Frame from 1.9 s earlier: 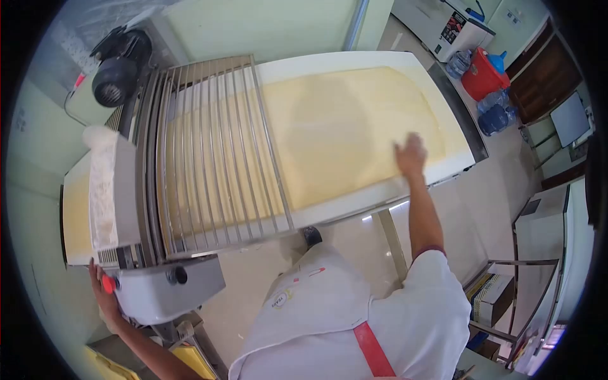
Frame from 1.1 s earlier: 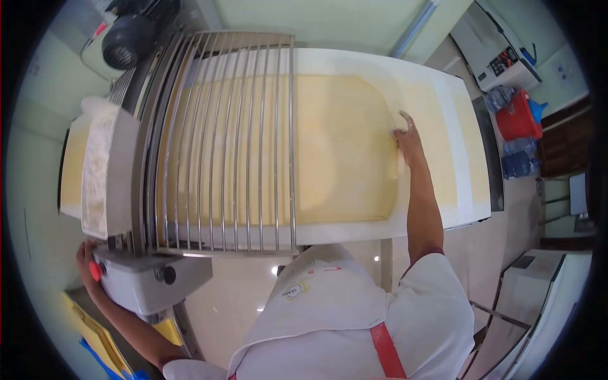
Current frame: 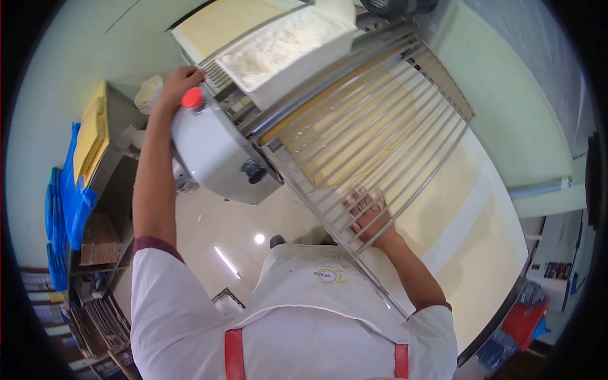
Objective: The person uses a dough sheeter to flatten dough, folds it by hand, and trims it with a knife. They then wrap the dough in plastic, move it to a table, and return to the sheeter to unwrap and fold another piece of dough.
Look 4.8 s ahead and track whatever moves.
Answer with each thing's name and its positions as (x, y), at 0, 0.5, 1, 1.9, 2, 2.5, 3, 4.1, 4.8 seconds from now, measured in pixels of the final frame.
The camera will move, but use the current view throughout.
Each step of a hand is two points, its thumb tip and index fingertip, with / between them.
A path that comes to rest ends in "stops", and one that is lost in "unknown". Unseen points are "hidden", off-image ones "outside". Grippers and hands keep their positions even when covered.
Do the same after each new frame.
gray sheeter adjustment lever: hidden (182, 169) (187, 175) (182, 175) (182, 174) (178, 174) (175, 175) (163, 159) (166, 167)
left hand: (202, 73)/(199, 80) (190, 79)/(189, 73) (194, 188)/(193, 184) (194, 184)/(190, 178) (194, 185)/(190, 180) (193, 182)/(189, 182) (194, 187)/(189, 179) (202, 66)/(209, 63) (197, 79)/(209, 87)
right hand: (354, 222)/(350, 198) (340, 183)/(354, 162) (270, 141)/(259, 134) (231, 145)/(242, 121) (184, 140)/(181, 107) (178, 142)/(169, 105) (233, 142)/(247, 119) (204, 139)/(243, 127) (174, 181)/(190, 187)

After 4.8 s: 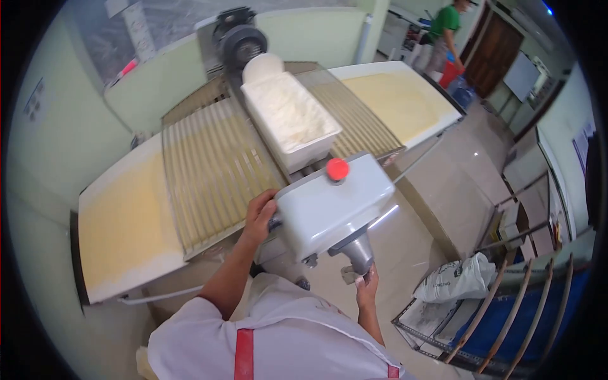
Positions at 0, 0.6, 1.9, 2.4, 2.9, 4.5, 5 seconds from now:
large yellow dough sheet: (366, 109) (366, 109) (366, 109) (366, 109) (226, 172) (208, 212) (191, 212)
left hand: (273, 201)/(282, 198) (277, 203)/(282, 199) (197, 197)/(194, 187) (173, 231)/(165, 212) (192, 228)/(183, 205) (183, 141)/(180, 129) (192, 164)/(185, 142)
right hand: (357, 273)/(361, 258) (346, 271)/(348, 264) (380, 249)/(394, 237) (222, 300)/(231, 287) (167, 284)/(178, 270) (206, 204)/(215, 194) (216, 210)/(227, 194)

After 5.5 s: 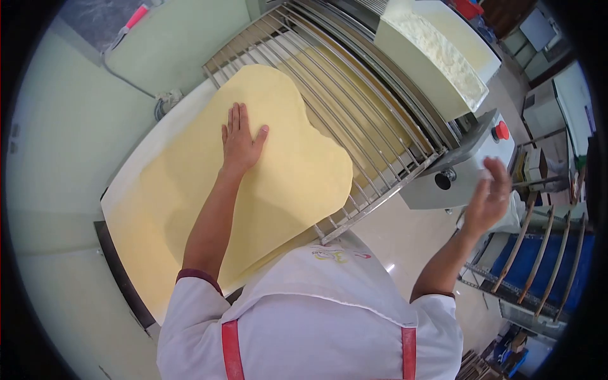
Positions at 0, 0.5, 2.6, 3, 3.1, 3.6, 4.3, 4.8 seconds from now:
large yellow dough sheet: (261, 185) (221, 197) (179, 270) (172, 275) (170, 271) (176, 247) (185, 240) (206, 228)
left hand: (265, 129)/(240, 105) (200, 189)/(182, 173) (117, 206)/(117, 204) (113, 212)/(114, 209) (115, 208)/(116, 207) (116, 209)/(117, 209) (121, 198)/(122, 199) (137, 191)/(132, 182)
right hand: (484, 172)/(493, 158) (494, 143)/(506, 126) (159, 315)/(162, 309) (154, 326)/(153, 319) (154, 326)/(152, 318) (167, 314)/(167, 308) (177, 308)/(179, 301) (262, 225)/(267, 209)

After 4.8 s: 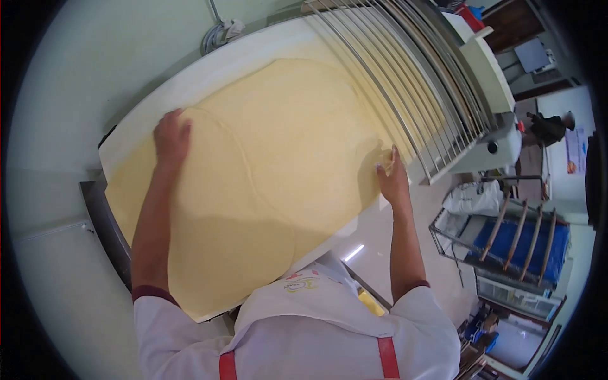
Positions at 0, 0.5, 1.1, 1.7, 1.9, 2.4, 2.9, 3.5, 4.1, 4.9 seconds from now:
large yellow dough sheet: (266, 180) (281, 173) (276, 171) (237, 181) (228, 194) (228, 203) (226, 202) (224, 199) (231, 211) (231, 211)
left hand: (189, 120)/(182, 108) (286, 65)/(265, 63) (282, 58)/(265, 60) (258, 63)/(262, 61) (242, 99)/(244, 98) (233, 109)/(229, 106) (231, 115)/(217, 104) (279, 145)/(255, 119) (257, 204)/(234, 182) (296, 216)/(274, 194)
right hand: (383, 166)/(394, 149) (371, 187)/(367, 176) (373, 201)/(374, 187) (346, 200)/(342, 183) (321, 206)/(312, 193) (302, 181)/(303, 143) (299, 181)/(297, 145) (245, 94)/(246, 70) (330, 216)/(320, 190) (345, 232)/(329, 217)

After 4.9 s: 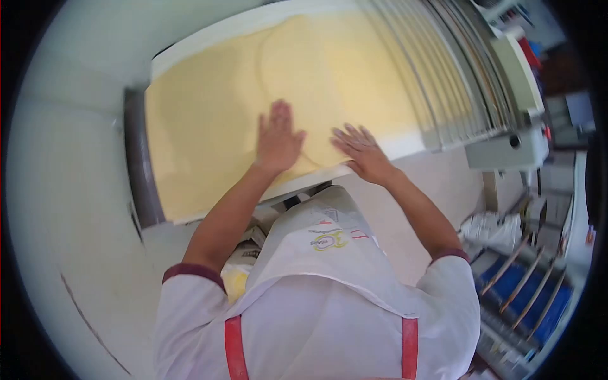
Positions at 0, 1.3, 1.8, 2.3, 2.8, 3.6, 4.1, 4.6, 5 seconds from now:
large yellow dough sheet: (247, 119) (243, 122) (236, 116) (239, 107) (239, 105) (243, 108) (249, 103) (253, 104) (252, 110)
green-handled knife: hidden (456, 191) (283, 41) (296, 39) (283, 57) (282, 46) (273, 52) (276, 65) (282, 77)
left hand: (300, 132)/(285, 105) (264, 60)/(255, 63) (258, 69)/(265, 64) (254, 60)/(261, 57) (248, 57)/(247, 46) (260, 53)/(254, 55) (256, 53)/(252, 58) (250, 56)/(245, 62) (251, 71)/(239, 69)
right hand: (343, 164)/(330, 139) (460, 176)/(459, 177) (271, 58)/(285, 57) (281, 58)/(290, 55) (270, 69)/(270, 64) (289, 44)/(287, 42) (280, 45)/(272, 44) (283, 56)/(275, 57) (288, 67)/(280, 68)

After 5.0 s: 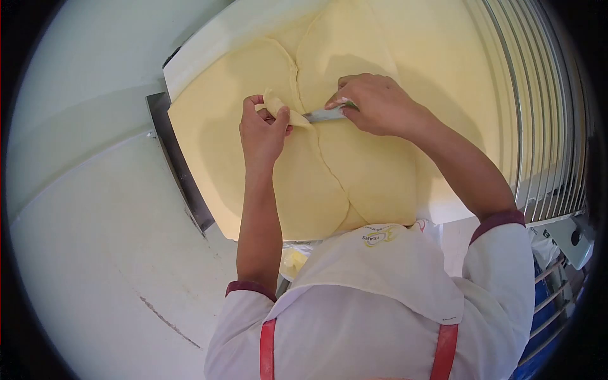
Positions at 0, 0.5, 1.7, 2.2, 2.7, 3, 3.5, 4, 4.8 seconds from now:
green-handled knife: (334, 113) (331, 123) (379, 137) (379, 137) (379, 137) (379, 137) (379, 137) (444, 193) hidden
small dough strip: (285, 110) (281, 124) (287, 38) (294, 33) (301, 25) (298, 25) (303, 24) (303, 24) hidden
left hand: (286, 107)/(269, 100) (278, 117)/(264, 112) (285, 54)/(280, 54) (287, 47)/(279, 31) (292, 37)/(290, 25) (283, 51)/(280, 41) (294, 61)/(281, 36) (301, 125)/(272, 98) (397, 198)/(379, 167)
right hand: (342, 105)/(330, 104) (349, 120)/(339, 122) (295, 21)/(286, 22) (302, 20)/(298, 21) (314, 13)/(305, 12) (317, 11)/(309, 10) (359, 31)/(343, 8) (474, 215)/(473, 205) (522, 168)/(520, 160)

